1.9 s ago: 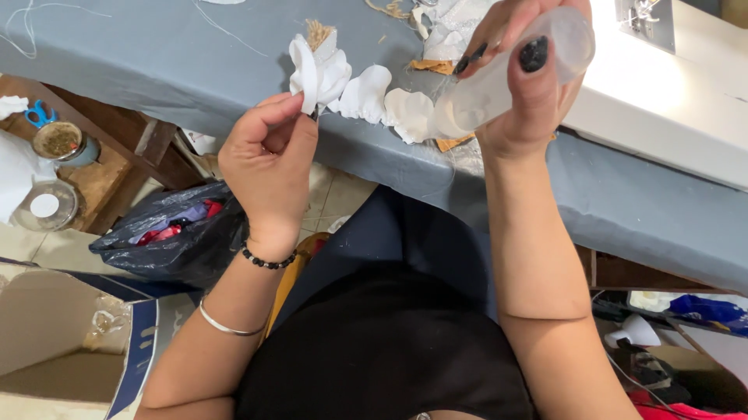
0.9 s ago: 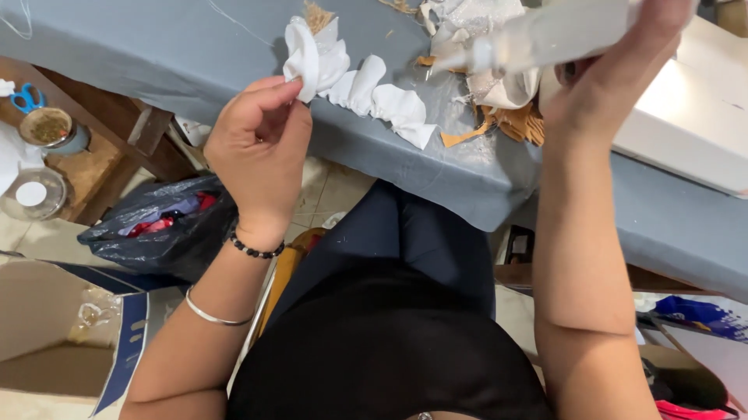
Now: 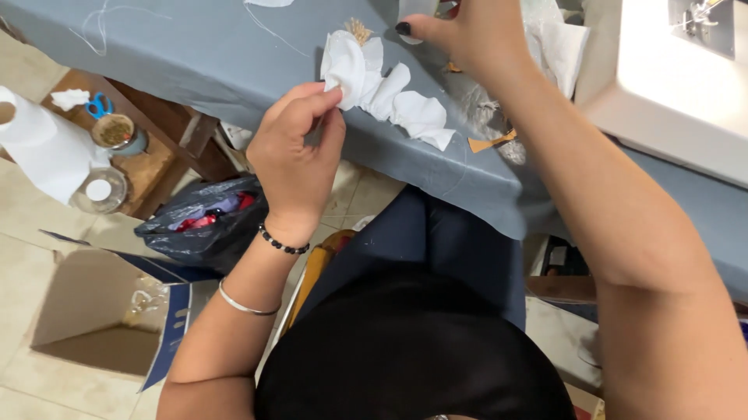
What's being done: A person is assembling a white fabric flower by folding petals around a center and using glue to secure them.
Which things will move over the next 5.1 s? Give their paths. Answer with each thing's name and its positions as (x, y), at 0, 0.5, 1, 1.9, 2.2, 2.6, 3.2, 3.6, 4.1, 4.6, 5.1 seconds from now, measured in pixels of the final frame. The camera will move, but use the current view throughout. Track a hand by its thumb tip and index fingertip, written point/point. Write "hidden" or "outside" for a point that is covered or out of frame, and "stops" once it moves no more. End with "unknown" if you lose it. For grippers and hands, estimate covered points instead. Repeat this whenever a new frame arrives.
white fabric flower on a stick: (353, 68) (355, 64) (370, 76) (353, 68) (367, 70) (400, 80) (419, 100) (427, 129) (438, 139) (444, 158) (449, 174)
clear plastic glue bottle: (416, 16) (434, 10) stops
left hand: (330, 104)/(337, 95) (327, 99)/(341, 88) (343, 100)/(354, 94) (327, 95)/(333, 88) (345, 106)/(353, 99) (374, 109)/(382, 108) (398, 135)/(405, 135) (396, 160)/(396, 173) (416, 181)/(404, 207) (396, 173)/(365, 127) (417, 203)/(421, 185)
right hand: (408, 23)/(448, 13) (397, 102)/(393, 88) (423, 96)/(412, 94) (388, 116)/(395, 111) (388, 123)/(385, 106) (413, 132)/(413, 97) (417, 149)/(421, 97) (404, 171)/(423, 116) (417, 174)/(433, 134) (440, 184)/(450, 139) (449, 206)/(449, 146)

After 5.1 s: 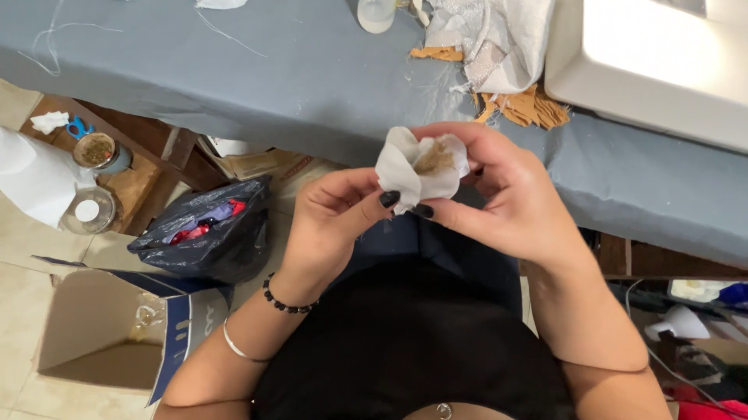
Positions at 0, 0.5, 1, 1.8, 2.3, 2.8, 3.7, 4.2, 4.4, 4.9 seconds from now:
white fabric flower on a stick: (421, 167) (415, 172) (395, 207) (363, 226) (382, 238) (392, 234) (389, 228) (395, 239) (397, 239) (402, 241)
left hand: (392, 199)/(395, 181) (385, 203)/(389, 180) (381, 221)/(377, 195) (377, 229)/(372, 206) (384, 240)/(380, 221) (378, 242)/(366, 232) (377, 230)/(363, 228) (381, 238)/(367, 230) (378, 242)/(366, 231) (378, 238)/(374, 226)
right hand: (422, 200)/(416, 139) (432, 192)/(444, 133) (424, 226)/(437, 178) (430, 218)/(439, 187) (430, 220)/(425, 207) (452, 205)/(410, 188) (423, 217)/(418, 208) (423, 219)/(414, 218) (426, 218)/(408, 213) (442, 210)/(403, 208)

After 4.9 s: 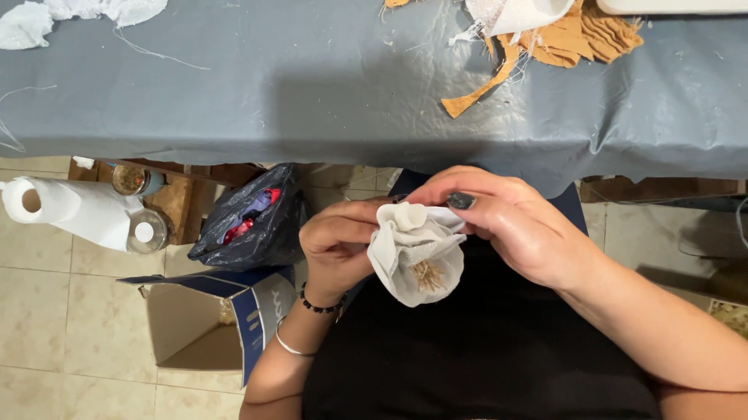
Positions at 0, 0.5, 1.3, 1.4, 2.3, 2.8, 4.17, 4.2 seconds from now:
white fabric flower on a stick: (416, 251) (404, 212) (395, 171) (398, 172) (407, 161) (410, 165) (453, 215) (453, 216)
left hand: (389, 250)/(383, 235) (389, 221)/(374, 221) (381, 205)/(369, 204) (383, 205)/(376, 204) (395, 203)/(373, 188) (397, 207)/(376, 190) (414, 260)/(404, 230) (413, 260)/(407, 234)
right hand: (457, 208)/(412, 210) (463, 197)/(418, 148) (432, 202)/(428, 203) (440, 191)/(430, 193) (423, 215)/(423, 170) (437, 216)/(429, 175) (444, 252)/(460, 198) (443, 251)/(458, 199)

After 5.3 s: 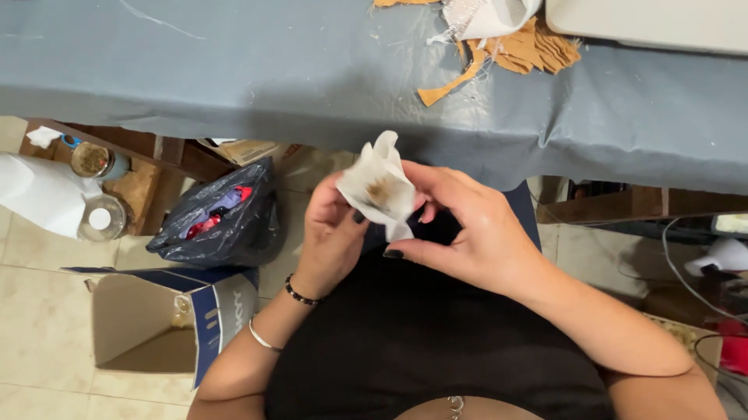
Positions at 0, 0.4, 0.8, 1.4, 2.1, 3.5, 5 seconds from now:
white fabric flower on a stick: (379, 188) (374, 190) (373, 190) (384, 187) (397, 194) (369, 157) (376, 163)
left hand: (364, 215)/(355, 177) (356, 212)/(359, 174) (351, 214)/(352, 179) (364, 220)/(353, 185) (375, 222)/(375, 175) (358, 202)/(352, 161) (367, 202)/(346, 164)
right hand: (394, 249)/(398, 168) (410, 200)/(409, 186) (422, 215)/(422, 194) (406, 236)/(418, 146) (410, 217)/(419, 165) (420, 190)/(417, 181) (408, 198)/(410, 170)

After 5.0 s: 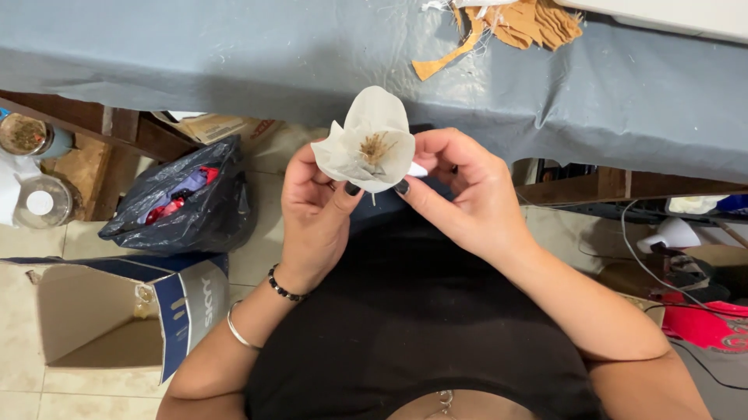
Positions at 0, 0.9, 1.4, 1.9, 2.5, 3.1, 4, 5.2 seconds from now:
white fabric flower on a stick: (366, 146) (384, 152) (380, 151) (371, 135) (375, 132) (380, 115) (386, 119) (405, 163)
left hand: (356, 187)/(331, 146) (369, 192)/(344, 157) (365, 186)/(341, 155) (362, 177)/(332, 141) (356, 166)/(326, 136) (361, 149)/(344, 113) (367, 165)/(351, 132) (390, 192)/(388, 154)
right hand: (401, 184)/(403, 154) (403, 190)/(398, 170) (404, 202)/(393, 156) (398, 232)/(411, 182) (410, 194)/(395, 166) (401, 179)/(396, 185) (385, 164)/(410, 165) (393, 198)/(386, 121)

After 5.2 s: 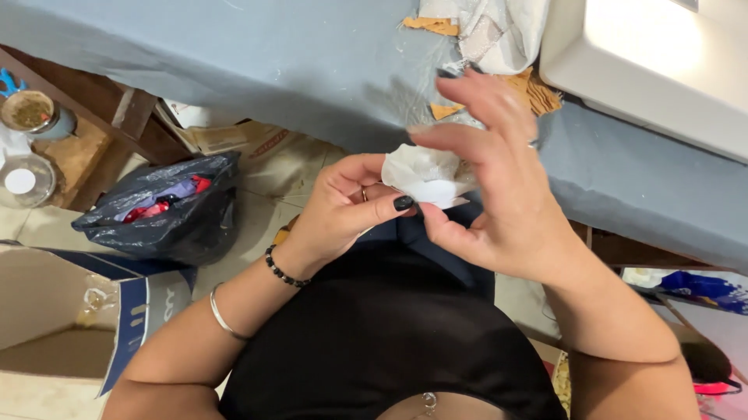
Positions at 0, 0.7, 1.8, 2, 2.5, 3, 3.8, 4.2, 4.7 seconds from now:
white fabric flower on a stick: (425, 175) (408, 167) (441, 209) (417, 217) (415, 226) (407, 222) (394, 176) stops
left hand: (402, 203)/(405, 171) (379, 204)/(366, 155) (418, 243)/(416, 191) (419, 242)/(399, 162) (440, 235)/(422, 182) (446, 238)/(423, 183) (419, 176)/(408, 154) (400, 172)/(404, 151) (425, 175)/(411, 148)
right hand: (418, 197)/(423, 132) (425, 249)/(430, 200) (427, 234)/(446, 198) (424, 239)/(441, 203) (413, 238)/(428, 210) (425, 234)/(418, 213) (419, 205)/(420, 188) (412, 202)/(425, 185) (411, 211)/(428, 188)

